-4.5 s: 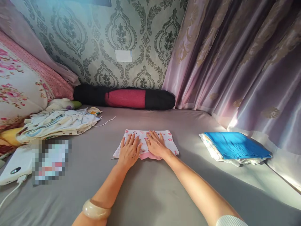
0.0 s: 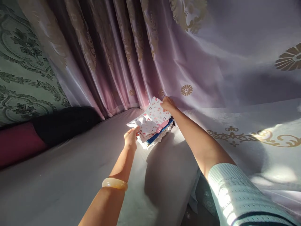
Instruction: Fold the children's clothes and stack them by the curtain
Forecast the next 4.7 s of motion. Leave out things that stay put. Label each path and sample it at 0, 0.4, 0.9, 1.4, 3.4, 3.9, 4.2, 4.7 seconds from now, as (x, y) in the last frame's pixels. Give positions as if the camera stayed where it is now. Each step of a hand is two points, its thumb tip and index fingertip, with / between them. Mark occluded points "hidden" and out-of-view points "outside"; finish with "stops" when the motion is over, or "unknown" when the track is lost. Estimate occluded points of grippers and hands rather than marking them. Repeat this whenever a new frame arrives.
folded white garment with pink print: (151, 120) (151, 125) (150, 125) (143, 128) stops
left hand: (140, 125)/(138, 129) (142, 131)/(139, 136) (143, 139)/(143, 133) (146, 146)/(147, 137) (42, 209)/(44, 199) outside unknown
right hand: (161, 104)/(162, 105) (163, 108)/(163, 107) (159, 114)/(160, 113) (158, 116)/(161, 115) (113, 156)/(112, 150) (89, 189)/(91, 174) stops

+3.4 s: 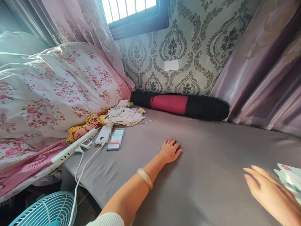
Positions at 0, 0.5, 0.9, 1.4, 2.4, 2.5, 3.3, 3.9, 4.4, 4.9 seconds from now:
white baby jacket with blue trim: (123, 115) (123, 115) (123, 115) (124, 114) (147, 113) (150, 113) (195, 131) (199, 136) (203, 143) (207, 149)
left hand: (181, 150)/(180, 145) (152, 131)/(155, 129) (127, 119)/(128, 118) (122, 118)/(121, 116) unknown
right hand: (245, 175)/(237, 164) (205, 171)/(205, 161) (205, 170)/(205, 160) (205, 170)/(205, 160) (206, 170)/(205, 161) (206, 170)/(205, 160) (198, 154)/(194, 150) (212, 142)/(209, 139) (232, 137)/(224, 137) (230, 139)/(227, 138)

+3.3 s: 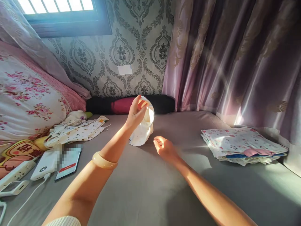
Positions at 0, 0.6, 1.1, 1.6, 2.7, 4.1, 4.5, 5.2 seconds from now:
white baby jacket with blue trim: (143, 124) (148, 127) (152, 132) (152, 135) (147, 117) (147, 117) (150, 132) (148, 121)
left hand: (148, 105)/(144, 95) (134, 109)/(137, 100) (132, 123)/(133, 121) (133, 126)/(135, 124) (128, 102)/(128, 103) (129, 108)/(132, 108) (131, 109)/(131, 109) (130, 103)/(130, 105)
right hand: (155, 142)/(153, 140) (163, 129)/(162, 128) (171, 121)/(168, 123) (167, 123)/(167, 123) (171, 103)/(170, 104) (168, 107)/(168, 106) (169, 109)/(167, 109) (168, 101)/(166, 102)

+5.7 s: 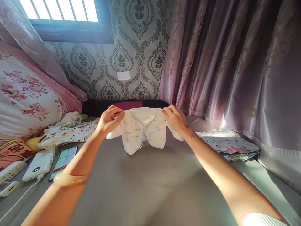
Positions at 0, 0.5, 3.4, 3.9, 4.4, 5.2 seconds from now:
white baby jacket with blue trim: (144, 128) (140, 157) (145, 151) stops
left hand: (125, 114)/(125, 114) (107, 120)/(108, 118) unknown
right hand: (163, 112)/(163, 111) (168, 117)/(165, 118) (168, 133)/(169, 134) (179, 137)/(179, 139) (179, 132)/(178, 132) (181, 153)/(178, 152)

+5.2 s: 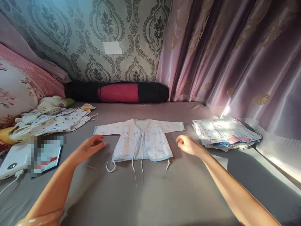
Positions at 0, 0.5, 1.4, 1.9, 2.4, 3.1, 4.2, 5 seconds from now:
left hand: (106, 143)/(105, 139) (119, 158)/(118, 152) unknown
right hand: (180, 144)/(177, 142) (170, 156)/(168, 150) (174, 158)/(170, 154) (152, 151)/(151, 152) (145, 133)/(146, 136) (141, 130)/(139, 130) (148, 128)/(144, 129) (149, 125)/(147, 126)

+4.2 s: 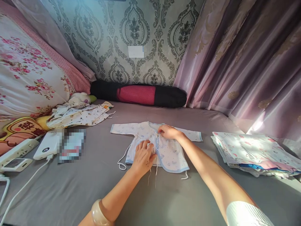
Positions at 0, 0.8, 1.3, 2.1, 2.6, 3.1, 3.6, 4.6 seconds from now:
left hand: (154, 154)/(155, 150) (164, 156)/(160, 157) (158, 152)/(157, 153) (159, 154)/(158, 150) (162, 158)/(161, 148) (164, 159)/(161, 146) (161, 153)/(160, 146) (153, 150)/(146, 139)
right hand: (162, 134)/(158, 134) (164, 131)/(162, 131) (164, 130)/(161, 128) (165, 146)/(163, 137) (168, 155)/(169, 147) (161, 138)/(162, 132) (166, 122)/(164, 124) (145, 122)/(144, 123)

